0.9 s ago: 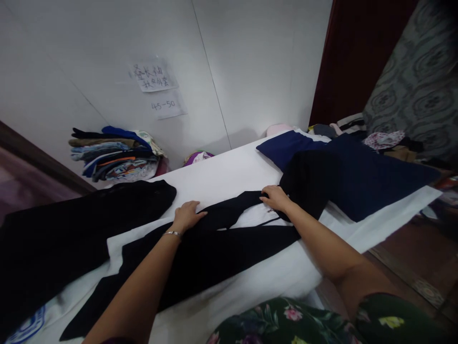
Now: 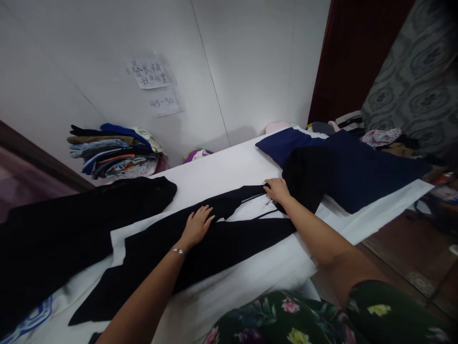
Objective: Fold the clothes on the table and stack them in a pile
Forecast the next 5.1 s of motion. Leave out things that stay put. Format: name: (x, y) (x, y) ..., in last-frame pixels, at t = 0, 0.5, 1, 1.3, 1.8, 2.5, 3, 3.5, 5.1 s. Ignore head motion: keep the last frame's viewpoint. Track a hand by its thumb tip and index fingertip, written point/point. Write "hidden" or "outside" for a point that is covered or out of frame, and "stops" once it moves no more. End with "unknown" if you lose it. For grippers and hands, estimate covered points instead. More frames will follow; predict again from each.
black and white hooded jacket: (211, 231) (207, 232) (209, 233) (210, 238) (225, 239) (232, 232) (233, 231) (236, 226) (214, 225)
left hand: (210, 214)/(211, 206) (208, 213)/(209, 207) (222, 241)/(224, 237) (221, 245)/(224, 241) (162, 247)/(165, 240) (100, 290)/(102, 286) (102, 292)/(102, 291) (135, 232)/(128, 237) unknown
right hand: (265, 187)/(263, 184) (278, 195)/(274, 192) (286, 216)/(284, 217) (289, 219)/(280, 213) (236, 269)/(227, 255) (236, 263)/(229, 257) (239, 276)/(225, 265) (235, 275)/(223, 265) (322, 156)/(334, 150)

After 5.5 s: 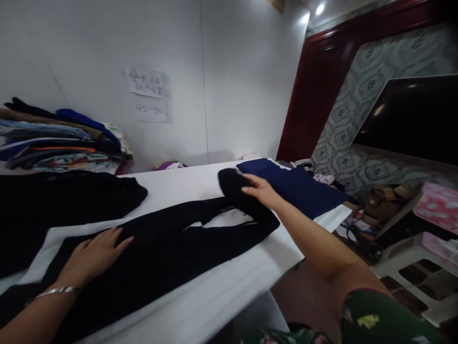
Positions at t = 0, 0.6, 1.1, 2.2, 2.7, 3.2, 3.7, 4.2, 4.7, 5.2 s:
black and white hooded jacket: (175, 244) (171, 252) (174, 247) (168, 252) (167, 252) (166, 251) (165, 252) (163, 252) (163, 252) (198, 237)
left hand: (127, 240)/(128, 235) (194, 217)/(190, 213) (200, 198)/(205, 202) (212, 233)/(206, 218) (199, 226)/(202, 230) (210, 232)/(209, 236) (197, 241)/(204, 239) (193, 246)/(204, 239) (193, 244)/(204, 239) (234, 235)/(235, 226)
right hand: (244, 192)/(239, 178) (233, 245)/(226, 233) (239, 238)/(234, 221) (256, 221)/(254, 211) (258, 223)/(256, 216) (260, 239)/(255, 219) (253, 230)/(247, 213) (228, 210)/(227, 202) (243, 210)/(241, 210) (269, 197)/(269, 194)

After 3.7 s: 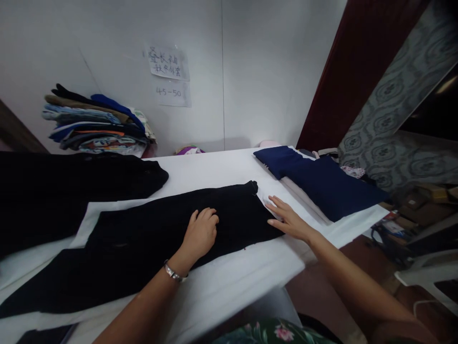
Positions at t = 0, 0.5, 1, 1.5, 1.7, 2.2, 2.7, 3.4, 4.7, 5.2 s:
black and white hooded jacket: (182, 234) (181, 233) (181, 233) (213, 222) (213, 219) (215, 220) (218, 222) (223, 228) (217, 231) (215, 232)
left hand: (212, 226)/(219, 225) (208, 231)/(218, 225) (208, 229)/(218, 225) (248, 225)/(249, 216) (248, 219)/(250, 215) (233, 219)/(245, 212) (243, 217)/(243, 205) (234, 203)/(231, 199) (194, 191)/(190, 201) (192, 197)/(188, 206)
right hand: (268, 222)/(263, 204) (243, 199)/(241, 190) (258, 200)/(256, 199) (288, 188)/(287, 185) (298, 191)/(294, 188) (291, 217)/(287, 204) (256, 209)/(253, 198) (242, 201)/(241, 191) (246, 188)/(246, 186) (253, 188)/(253, 190)

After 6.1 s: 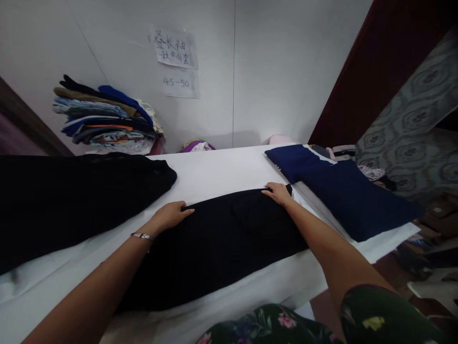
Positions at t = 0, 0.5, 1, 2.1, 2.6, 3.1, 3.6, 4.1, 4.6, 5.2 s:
black and white hooded jacket: (222, 241) (224, 239) (231, 238) (236, 241) (232, 240) (221, 238) (221, 232) (219, 228) (222, 228) (223, 232)
left hand: (192, 209)/(185, 212) (186, 209)/(182, 211) (175, 213)/(172, 213) (143, 255)/(143, 250) (166, 233)/(149, 231) (168, 227)/(149, 222) (253, 250)/(257, 230) (248, 230)/(255, 227) (246, 237)/(257, 229) (246, 238)/(258, 229)
right hand: (262, 191)/(264, 187) (262, 190)/(262, 185) (250, 214)/(244, 205) (241, 240)/(235, 221) (239, 246)/(233, 227) (242, 245)/(242, 218) (282, 240)/(277, 223) (327, 236)/(316, 224) (295, 221)/(292, 205) (274, 196)/(277, 188)

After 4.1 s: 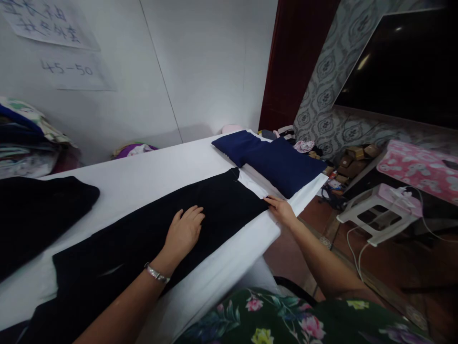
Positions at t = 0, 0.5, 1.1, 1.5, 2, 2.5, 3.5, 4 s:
black and white hooded jacket: (165, 234) (166, 233) (172, 236) (173, 237) (188, 235) (193, 233) (185, 236) (181, 238)
left hand: (197, 224)/(206, 219) (196, 232)/(208, 221) (196, 233)/(208, 220) (199, 233)/(210, 219) (183, 255)/(186, 234) (115, 283)/(113, 282) (96, 272)/(70, 268) (92, 261)/(51, 267)
right hand: (271, 204)/(262, 198) (240, 201)/(236, 188) (222, 184)/(226, 176) (203, 207)/(202, 195) (200, 223)/(196, 207) (201, 223)/(197, 207) (199, 223)/(195, 207) (195, 231)/(191, 213)

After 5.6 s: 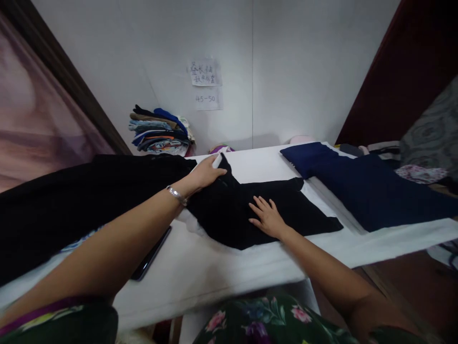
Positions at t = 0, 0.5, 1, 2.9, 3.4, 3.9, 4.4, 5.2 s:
black and white hooded jacket: (247, 210) (274, 204) (286, 211) (284, 210) (282, 210) (279, 211) (279, 209) (251, 214)
right hand: (252, 219)/(251, 204) (264, 218)/(256, 206) (308, 193)/(297, 194) unknown

